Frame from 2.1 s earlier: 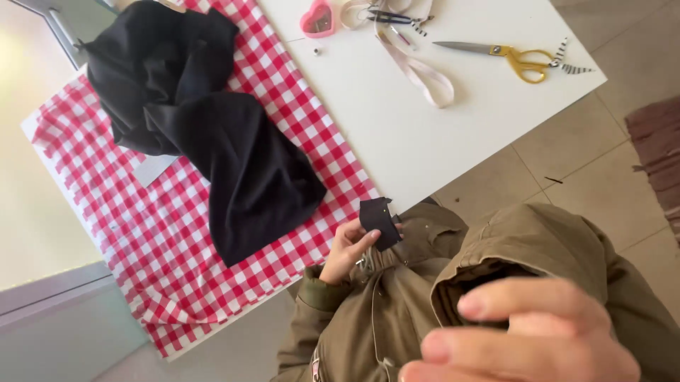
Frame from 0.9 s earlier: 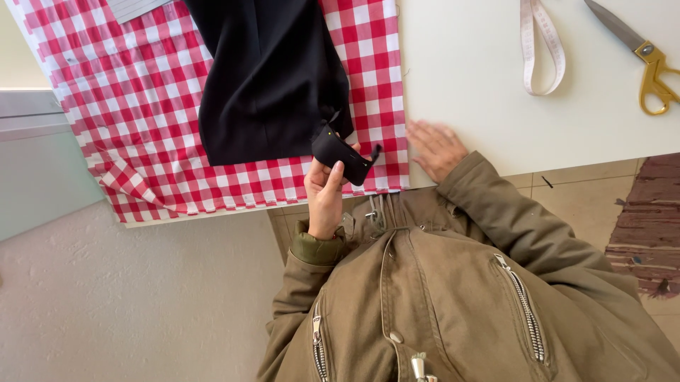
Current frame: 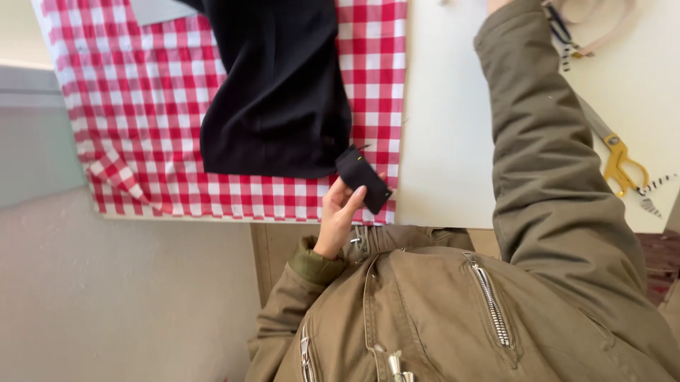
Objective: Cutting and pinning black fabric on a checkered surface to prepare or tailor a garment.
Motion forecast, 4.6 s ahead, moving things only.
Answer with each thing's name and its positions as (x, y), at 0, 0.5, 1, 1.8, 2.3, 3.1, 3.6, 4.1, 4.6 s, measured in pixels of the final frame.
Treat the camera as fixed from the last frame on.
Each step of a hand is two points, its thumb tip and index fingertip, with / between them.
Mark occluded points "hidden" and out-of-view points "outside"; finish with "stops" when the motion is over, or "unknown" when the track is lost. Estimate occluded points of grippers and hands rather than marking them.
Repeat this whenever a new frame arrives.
black fabric strip: (363, 178) (386, 169) (442, 164) (451, 180) (471, 183) (543, 169) (491, 191) (479, 199) (485, 189)
small bunch of sewing pins: hidden hidden hidden (452, 180) (477, 184) (518, 190) (506, 192) (507, 189) (508, 186)
left hand: (361, 187)/(365, 166) (355, 160)/(357, 142) (388, 168)/(382, 144) (414, 181)/(412, 167) (442, 186)/(440, 181) (470, 198)/(475, 179) (477, 196)/(480, 176) (482, 194)/(482, 191) (477, 185)/(476, 180)
right hand: (452, 32)/(458, 36) (429, 196)/(424, 178) (489, 159)/(501, 148) (449, 182)/(455, 179) (453, 184)/(457, 179) (516, 193)/(524, 188) (504, 196)/(512, 192) (493, 196)/(500, 193) (512, 184)/(516, 181)

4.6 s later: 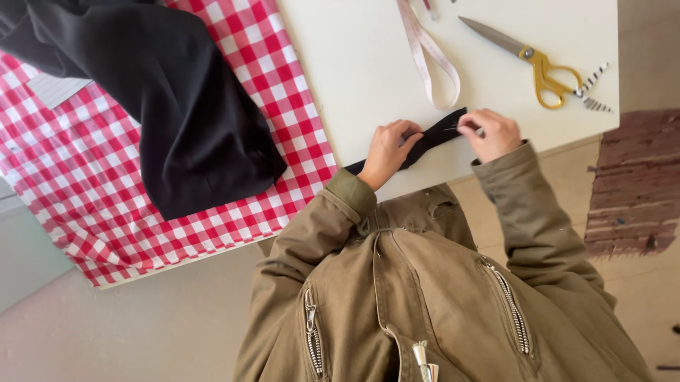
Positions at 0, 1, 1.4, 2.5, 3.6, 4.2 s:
black fabric strip: (425, 140) (329, 154) stops
black garment: (175, 95) (195, 137) (198, 127) (66, 126) (51, 97) (197, 94)
small bunch of sewing pins: (452, 128) (334, 4) (307, 15) (192, 58) stops
left hand: (421, 137)/(420, 132) (154, 214)/(143, 209) (134, 193)/(121, 186) outside outside (209, 176)/(190, 162)
right hand: (459, 125)/(462, 121) (342, 14)/(343, 1) (245, 148)/(259, 135) (122, 160)/(112, 118) (225, 141)/(222, 127) (303, 172)/(290, 150)

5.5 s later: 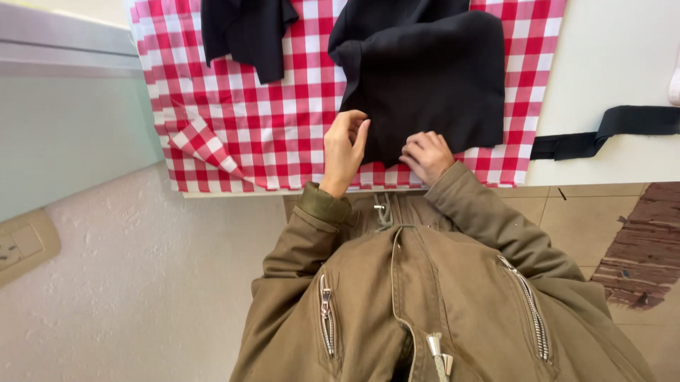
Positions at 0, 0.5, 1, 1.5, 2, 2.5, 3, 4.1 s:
black garment: (414, 74) (409, 66) (406, 79) (433, 83) (404, 15) outside (415, 85) (428, 51)
left hand: (368, 121)/(362, 116) (394, 142)/(385, 143) (407, 151)/(395, 160) (418, 167)/(429, 148) (320, 35)/outside outside (304, 132)/(304, 120) (289, 33)/(318, 10)
right hand: (401, 162)/(406, 151) (396, 194)/(388, 191) (393, 204)/(386, 190) (490, 133)/(544, 126) (484, 50)/(479, 47) outside (541, 139)/(528, 129) (562, 69)/(567, 66)

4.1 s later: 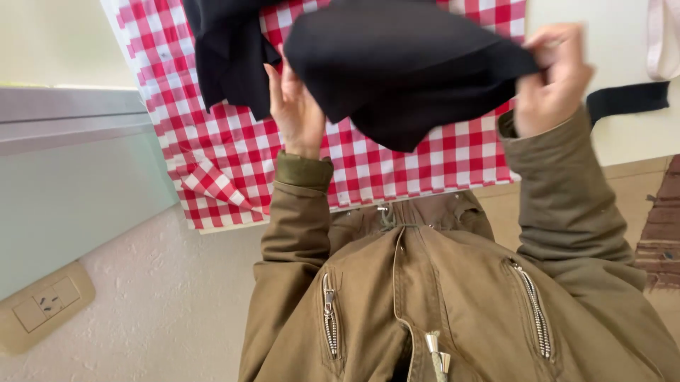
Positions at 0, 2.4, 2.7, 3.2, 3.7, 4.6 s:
black garment: (393, 64) (442, 85) (432, 90) (422, 102) (425, 106) (429, 105)
left hand: (268, 69)/(291, 45) (418, 146)/(414, 139) (417, 146)/(416, 140) (420, 154)/(421, 147) (422, 156)/(423, 148) (423, 158)/(427, 148)

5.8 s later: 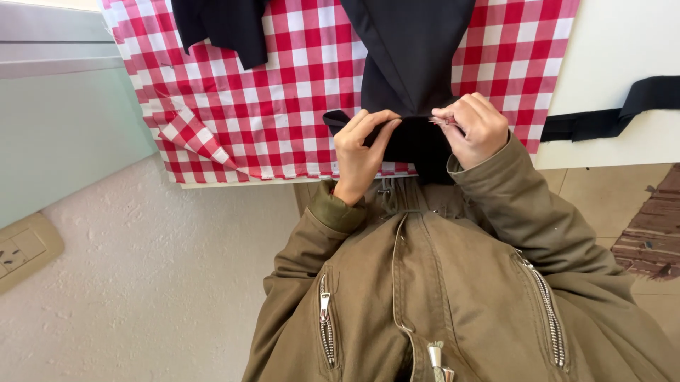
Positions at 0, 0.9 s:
black garment: (409, 64) outside
left hand: (397, 122)/(394, 115) (510, 218)/(521, 209)
right hand: (435, 118)/(441, 114) (489, 208)/(491, 196)

